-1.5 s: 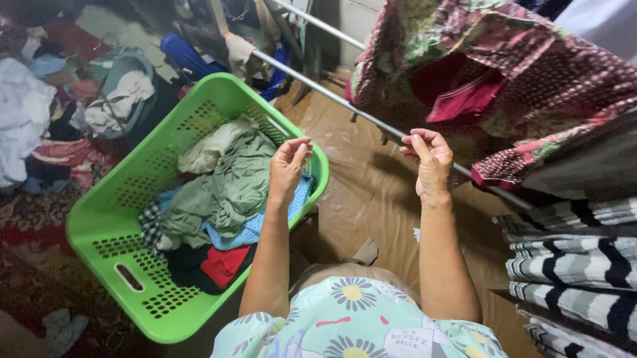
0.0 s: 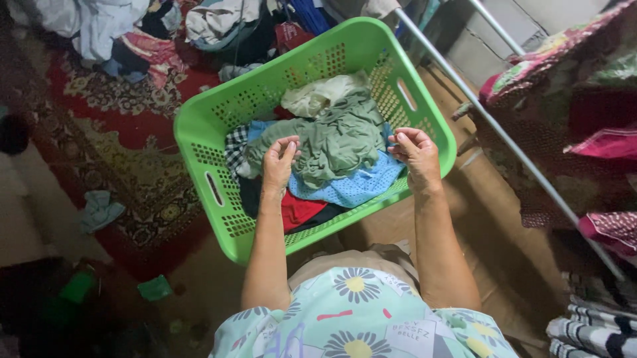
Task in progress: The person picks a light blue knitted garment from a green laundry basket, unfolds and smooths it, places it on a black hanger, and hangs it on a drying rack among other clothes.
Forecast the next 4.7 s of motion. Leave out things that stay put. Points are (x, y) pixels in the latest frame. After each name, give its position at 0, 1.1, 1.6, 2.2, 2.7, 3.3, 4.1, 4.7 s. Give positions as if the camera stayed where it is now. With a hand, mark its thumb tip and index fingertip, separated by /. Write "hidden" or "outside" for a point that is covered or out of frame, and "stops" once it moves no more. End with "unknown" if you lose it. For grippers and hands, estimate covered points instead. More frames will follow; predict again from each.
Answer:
light blue knitted garment: (353, 187) (353, 187) (351, 187) (343, 173) (335, 89) (332, 100) (328, 143) (332, 133)
left hand: (293, 143)/(296, 138) (290, 178)/(289, 173) (311, 189)/(304, 185) (301, 171)/(300, 171) (256, 99)/(256, 100) (247, 94)/(253, 94) (287, 103)/(281, 97) (301, 135)/(276, 119)
right hand: (398, 134)/(399, 130) (357, 146)/(359, 144) (351, 173)/(354, 168) (352, 156)/(352, 157) (386, 21)/(387, 22) (383, 26)/(389, 28) (339, 133)/(341, 100) (352, 76)/(348, 80)

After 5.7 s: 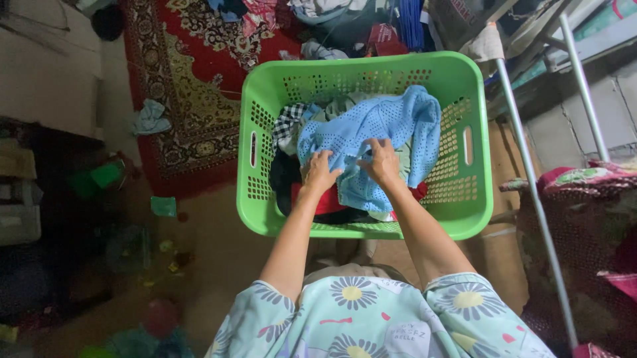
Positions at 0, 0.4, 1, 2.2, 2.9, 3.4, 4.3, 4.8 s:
light blue knitted garment: (368, 134) (364, 128) (359, 138) (396, 156) (393, 164) (392, 157) (407, 172) (398, 182)
left hand: (341, 170)/(331, 152) (336, 168)/(332, 164) (297, 117)/(302, 122) (365, 123)/(371, 127) (379, 130)/(379, 133) (381, 142)/(369, 133) (395, 138)/(399, 145) (391, 140)/(395, 139)
right hand: (358, 163)/(363, 144) (358, 159)/(361, 149) (408, 121)/(410, 117) (445, 108)/(446, 109) (411, 133)/(431, 112) (458, 116)/(461, 110) (448, 109)/(445, 101) (422, 144)/(436, 115)

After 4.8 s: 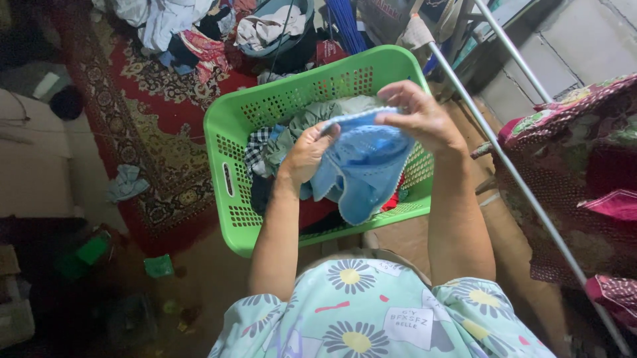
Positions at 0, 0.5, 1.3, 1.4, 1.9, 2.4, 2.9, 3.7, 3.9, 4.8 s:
light blue knitted garment: (362, 164) (358, 154) (349, 152) (344, 149) (359, 151) (353, 143) (352, 151) (362, 140) (359, 141) (355, 149)
left hand: (344, 127)/(348, 126) (346, 138)/(336, 122) (321, 98)/(330, 120) (307, 101)/(314, 117) (343, 123)/(338, 124) (309, 90)/(323, 93) (319, 95)/(333, 100) (324, 106)/(326, 108) (328, 105)/(326, 107) (343, 107)/(340, 110)
right hand: (372, 123)/(377, 94) (396, 96)/(379, 110) (363, 134)/(365, 122) (378, 110)/(380, 104) (373, 111)/(381, 105) (405, 96)/(405, 91) (356, 122)/(356, 117) (418, 75)/(412, 84) (411, 80)/(420, 77) (366, 111)/(367, 112)

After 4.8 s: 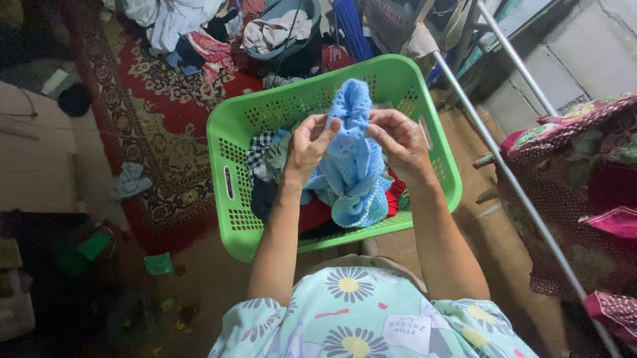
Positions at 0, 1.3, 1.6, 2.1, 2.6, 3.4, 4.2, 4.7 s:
left hand: (343, 120)/(340, 121) (351, 132)/(343, 125) (345, 130)/(343, 131) (333, 112)/(333, 115) (335, 117)/(336, 120) (355, 129)/(346, 120) (347, 134)/(346, 131) (346, 133)/(344, 133)
right hand: (365, 125)/(367, 126) (399, 105)/(390, 106) (391, 108)/(383, 109) (389, 114)/(394, 108) (379, 118)/(380, 123) (389, 107)/(391, 105) (377, 116)/(370, 104) (373, 138)/(369, 120)

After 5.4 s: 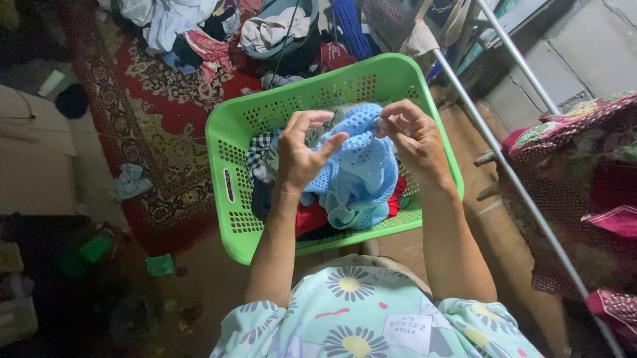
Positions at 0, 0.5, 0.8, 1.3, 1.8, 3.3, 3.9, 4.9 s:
left hand: (344, 137)/(330, 121) (314, 113)/(318, 120) (316, 112)/(320, 118) (315, 116)/(311, 108) (333, 123)/(332, 123) (348, 140)/(341, 130) (329, 127)/(331, 130) (309, 114)/(317, 121)
right hand: (378, 120)/(378, 114) (391, 125)/(393, 119) (366, 138)/(367, 134) (379, 122)/(378, 120) (385, 118)/(385, 117) (376, 123)/(376, 119) (376, 129)/(371, 125) (377, 142)/(377, 135)

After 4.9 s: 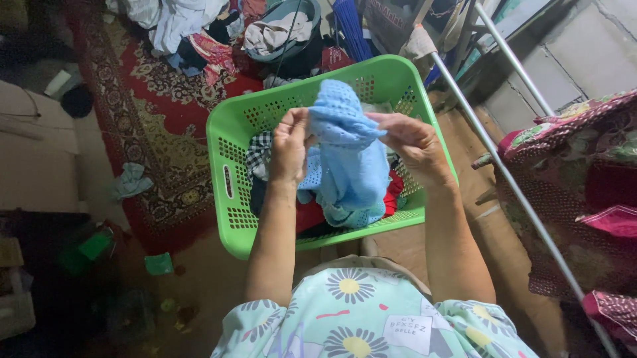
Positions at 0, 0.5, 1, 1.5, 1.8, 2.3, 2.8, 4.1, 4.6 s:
left hand: (305, 107)/(313, 114) (327, 117)/(328, 122) (308, 106)/(323, 105) (317, 108)/(326, 119) (320, 110)/(330, 118) (332, 127)/(339, 124) (320, 112)/(323, 120) (324, 110)/(325, 112) (337, 141)/(342, 137)
right hand: (371, 134)/(370, 127) (368, 130)/(364, 125) (370, 132)/(367, 113) (366, 123)/(367, 113) (359, 134)/(358, 128) (366, 119)/(367, 117) (368, 120)/(369, 119) (354, 131)/(355, 129) (390, 102)/(385, 102)

